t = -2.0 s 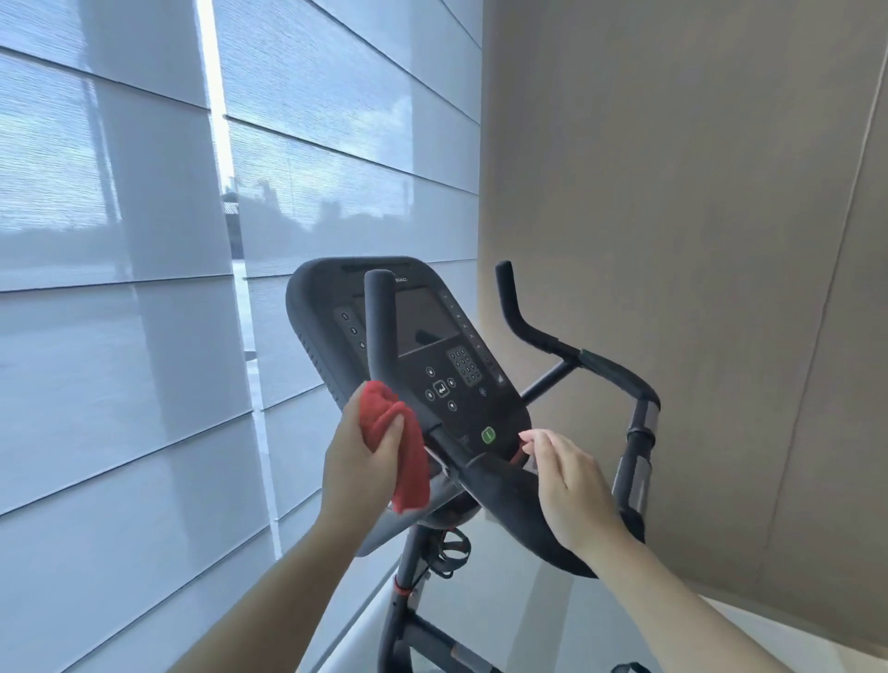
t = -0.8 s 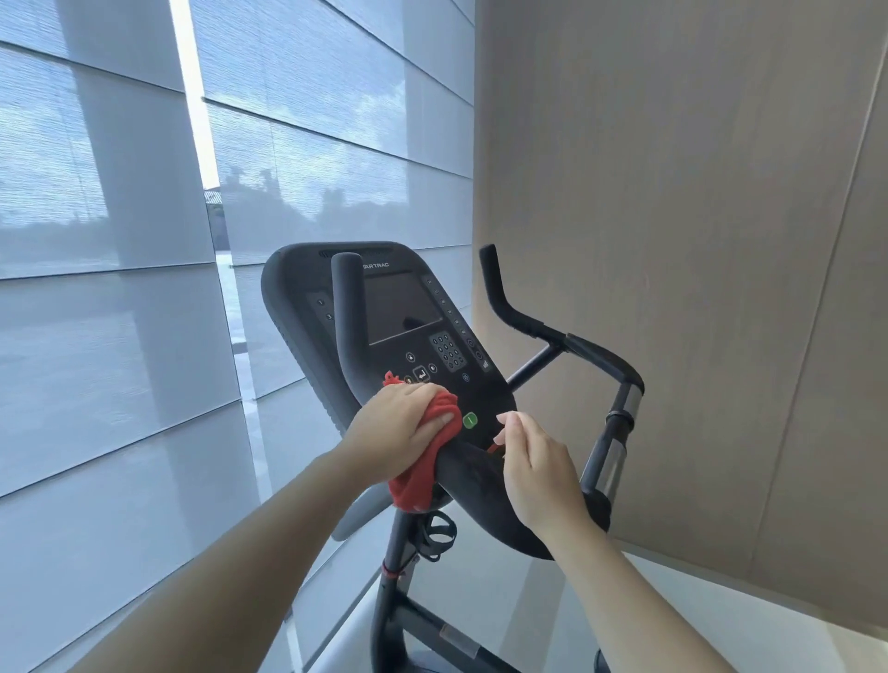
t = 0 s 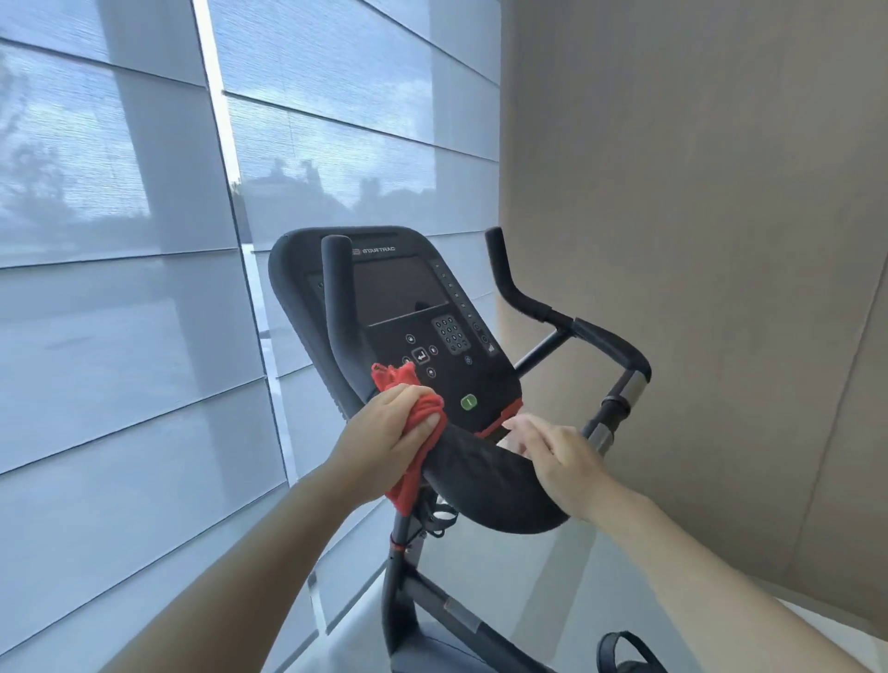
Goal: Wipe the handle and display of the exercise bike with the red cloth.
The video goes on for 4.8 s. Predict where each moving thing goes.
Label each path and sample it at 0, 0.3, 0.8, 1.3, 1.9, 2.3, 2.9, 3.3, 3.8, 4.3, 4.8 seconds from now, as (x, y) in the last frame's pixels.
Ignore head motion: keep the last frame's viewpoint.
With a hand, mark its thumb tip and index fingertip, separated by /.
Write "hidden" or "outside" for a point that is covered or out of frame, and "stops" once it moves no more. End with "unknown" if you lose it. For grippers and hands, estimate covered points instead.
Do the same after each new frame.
red cloth: (413, 430) (452, 442) (445, 452) (456, 459) (471, 444) (462, 477) (505, 479) (489, 493) (536, 503) (483, 475) (547, 491)
left hand: (436, 411)/(443, 403) (475, 456)/(477, 430) (471, 421)/(465, 413) (477, 434)/(476, 420) (489, 462)/(484, 442) (480, 431)/(477, 421) (528, 458)/(516, 450) (513, 433)/(496, 404) (559, 457)/(541, 450) (487, 427)/(470, 414) (563, 453)/(547, 439)
right hand: (523, 421)/(501, 435) (540, 423)/(534, 466) (559, 423)/(560, 467) (560, 423)/(558, 465) (570, 443)/(569, 466) (563, 442)/(562, 465) (565, 442)/(566, 467) (567, 435)/(565, 464) (582, 429)/(561, 462) (586, 413)/(575, 446) (586, 418)/(583, 448)

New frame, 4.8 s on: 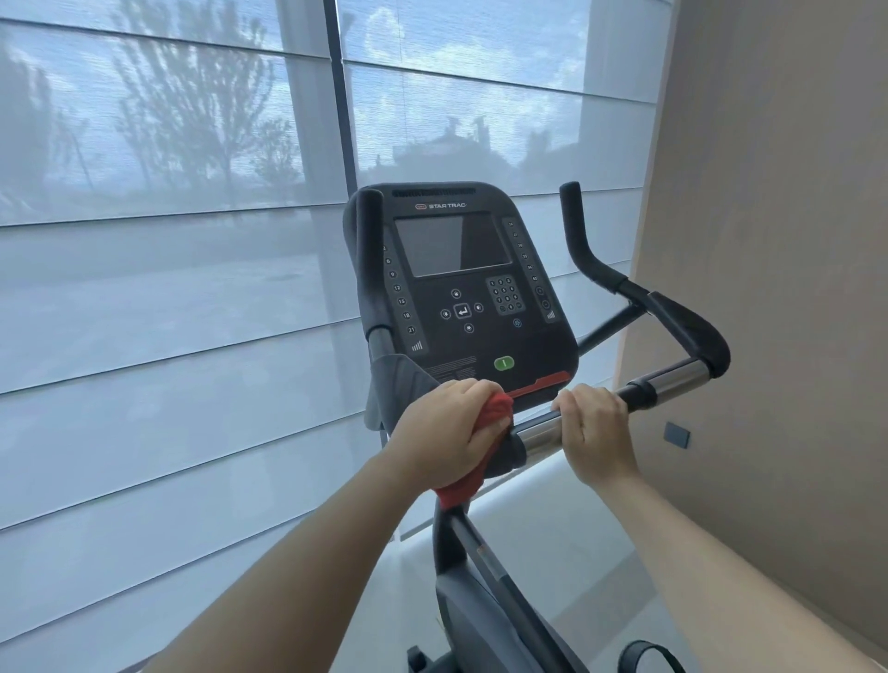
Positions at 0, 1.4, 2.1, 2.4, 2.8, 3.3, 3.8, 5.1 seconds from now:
red cloth: (481, 444) (422, 419) (435, 420) (416, 420) (410, 384) (410, 392) (378, 382) (443, 427)
left hand: (504, 413)/(502, 398) (443, 387)/(455, 385) (440, 422)/(458, 394) (410, 384)/(416, 355) (405, 365)/(402, 339) (402, 372)/(403, 343) (377, 368)/(390, 358) (490, 444)/(466, 405)
right hand: (572, 391)/(568, 423) (520, 387)/(501, 428) (517, 397)/(526, 431) (502, 387)/(508, 416) (513, 389)/(508, 414) (508, 392)/(508, 419) (505, 393)/(504, 421) (559, 391)/(568, 419)

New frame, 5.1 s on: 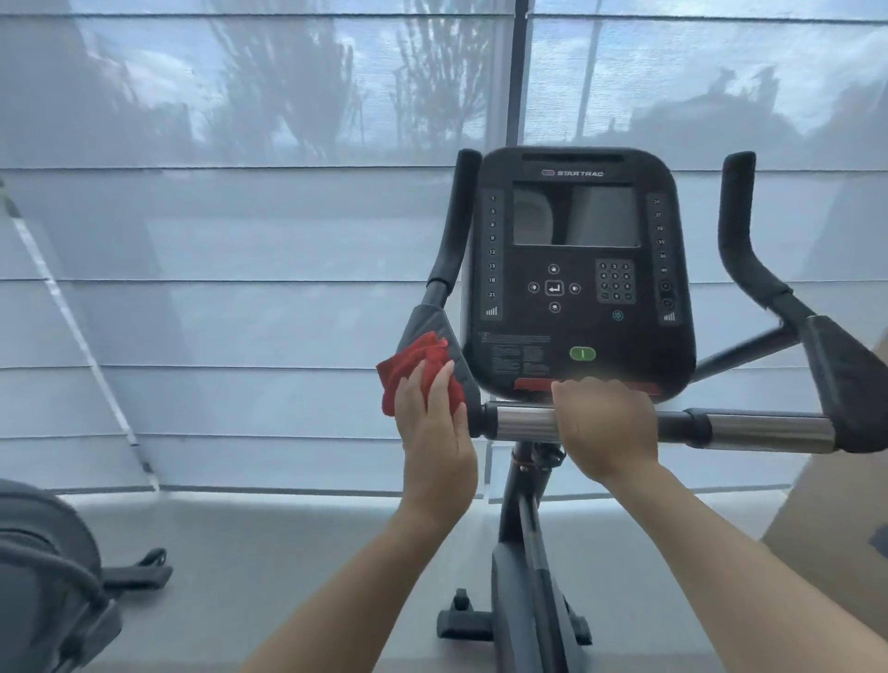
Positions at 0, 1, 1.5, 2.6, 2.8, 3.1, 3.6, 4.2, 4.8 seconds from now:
red cloth: (416, 372) (423, 353) (461, 320) (599, 404) (622, 411) (534, 397) (577, 393) (640, 403) (526, 417)
left hand: (455, 403)/(449, 362) (423, 373)/(441, 313) (467, 320)/(477, 294) (642, 412)/(648, 377) (643, 424)/(652, 387) (546, 417)/(543, 378) (586, 406)/(582, 369) (646, 416)/(641, 387) (532, 459)/(527, 399)
right hand: (562, 384)/(578, 419) (564, 380)/(573, 413) (567, 379)/(578, 417) (695, 406)/(656, 411) (715, 408)/(668, 402) (699, 413)/(669, 410) (722, 404)/(707, 426) (726, 405)/(694, 418) (729, 410)/(700, 421)

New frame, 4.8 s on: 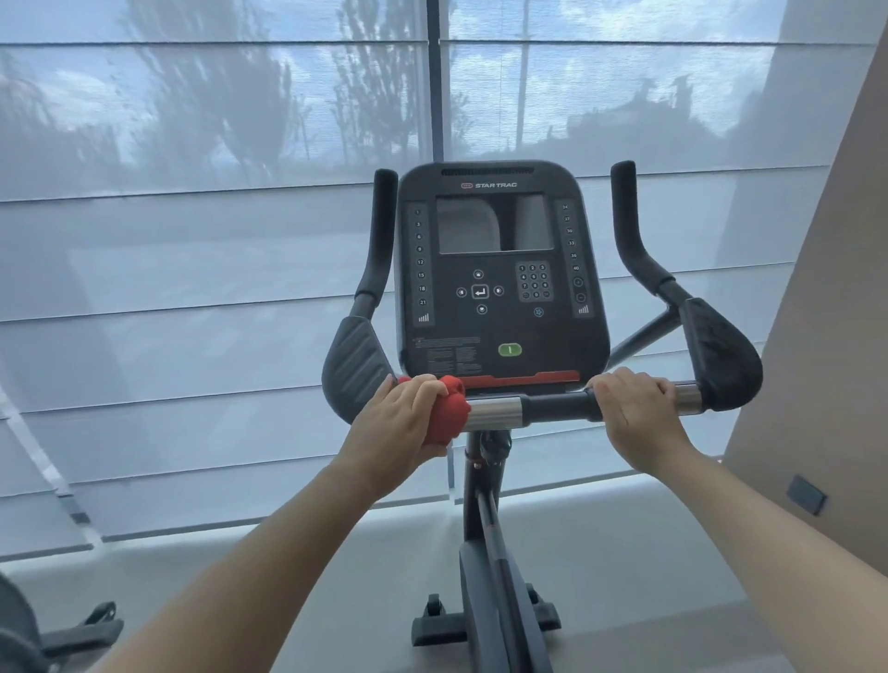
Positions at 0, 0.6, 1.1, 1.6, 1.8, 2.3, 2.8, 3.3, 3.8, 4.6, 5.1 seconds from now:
red cloth: (444, 411) (563, 405) (555, 407) (592, 399) (601, 405) (677, 392) (637, 399) (664, 394) (695, 391) (650, 396) (693, 398)
left hand: (451, 448)/(443, 394) (555, 423)/(573, 374) (577, 421)/(544, 386) (612, 410)/(586, 380) (624, 410)/(596, 372) (707, 389)/(669, 369) (662, 402)/(631, 375) (692, 394)/(651, 379) (724, 404)/(689, 370) (679, 388)/(647, 381) (717, 427)/(694, 371)
right hand: (611, 386)/(598, 398) (638, 373)/(612, 389) (646, 376)/(605, 374) (683, 342)/(639, 353) (721, 334)/(690, 352) (731, 334)/(674, 337) (725, 339)/(673, 348) (734, 326)/(675, 328) (746, 312)/(685, 317) stops

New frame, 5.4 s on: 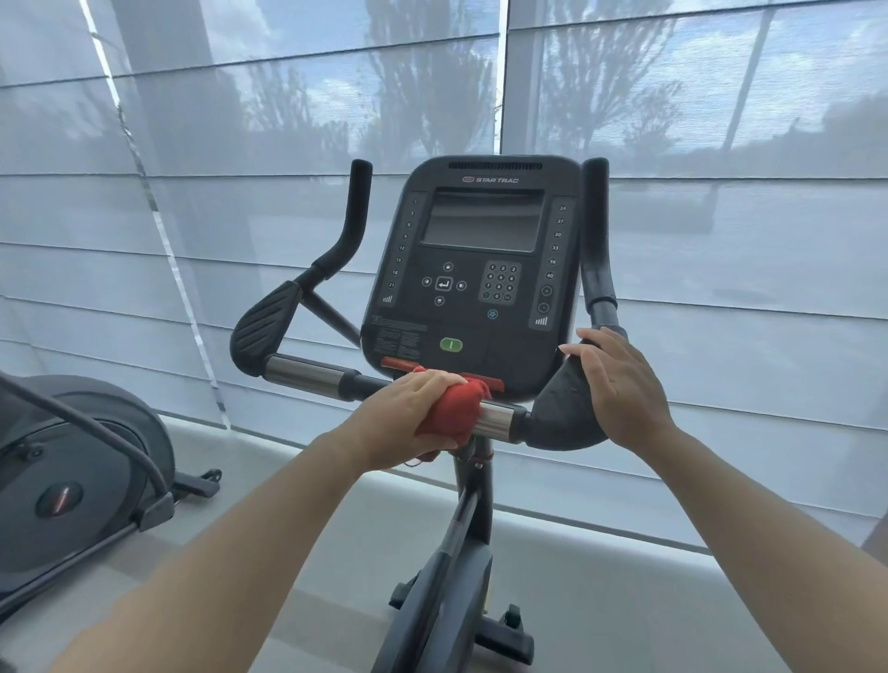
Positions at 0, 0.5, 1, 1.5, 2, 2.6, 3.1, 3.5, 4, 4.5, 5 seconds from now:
red cloth: (452, 409) (368, 389) (425, 413) (539, 415) (537, 421) (549, 407) (553, 388) (550, 394) (545, 420) (564, 404) (563, 410)
left hand: (461, 444)/(468, 386) (380, 411)/(382, 371) (438, 414)/(444, 379) (563, 401)/(543, 380) (555, 419)/(529, 385) (567, 371)/(548, 375) (569, 362)/(542, 358) (567, 367)/(541, 370) (559, 434)/(556, 369) (575, 398)/(559, 341) (522, 364)/(519, 368)
right hand: (593, 348)/(562, 345) (596, 348)/(562, 345) (598, 351)/(559, 345) (607, 346)/(567, 341) (602, 349)/(569, 339) (607, 330)/(569, 326) (600, 301)/(550, 315) (610, 314)/(563, 322) (566, 381)/(556, 349) (576, 370)/(576, 335) (564, 412)/(571, 360)

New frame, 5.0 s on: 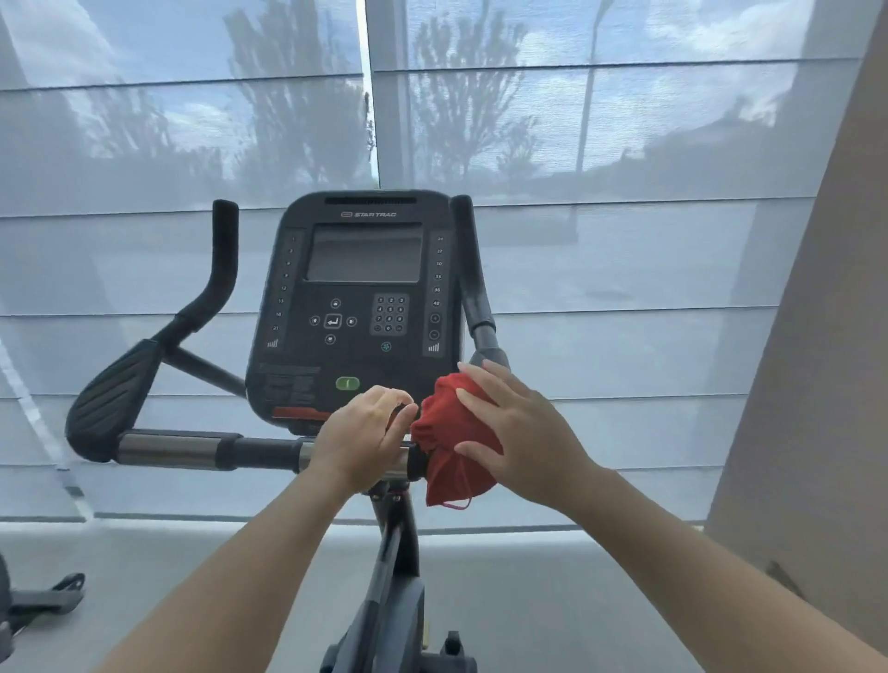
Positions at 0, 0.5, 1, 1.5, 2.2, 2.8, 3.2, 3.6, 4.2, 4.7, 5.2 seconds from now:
red cloth: (454, 440) (462, 435) (465, 433) (468, 427) (477, 380) (465, 402) (462, 394) (460, 397) (453, 383) (447, 415) (454, 404)
left hand: (411, 400)/(411, 402) (408, 401)/(411, 415) (401, 396)/(405, 416) (397, 397)/(401, 416) (418, 410)/(415, 417) (395, 378)/(393, 407) (397, 385)/(394, 421) (396, 386)/(394, 424) (386, 373)/(386, 410) (372, 371)/(389, 409) (379, 374)/(392, 413)
right hand: (454, 443)/(455, 390) (459, 408)/(458, 380) (457, 403)/(467, 392) (462, 391)/(476, 387) (476, 342)/(485, 336) (456, 421)/(470, 377) (456, 401)/(465, 365) (464, 404)/(460, 389) (448, 371)/(448, 370) (443, 417)/(438, 411) (456, 401)/(445, 394)

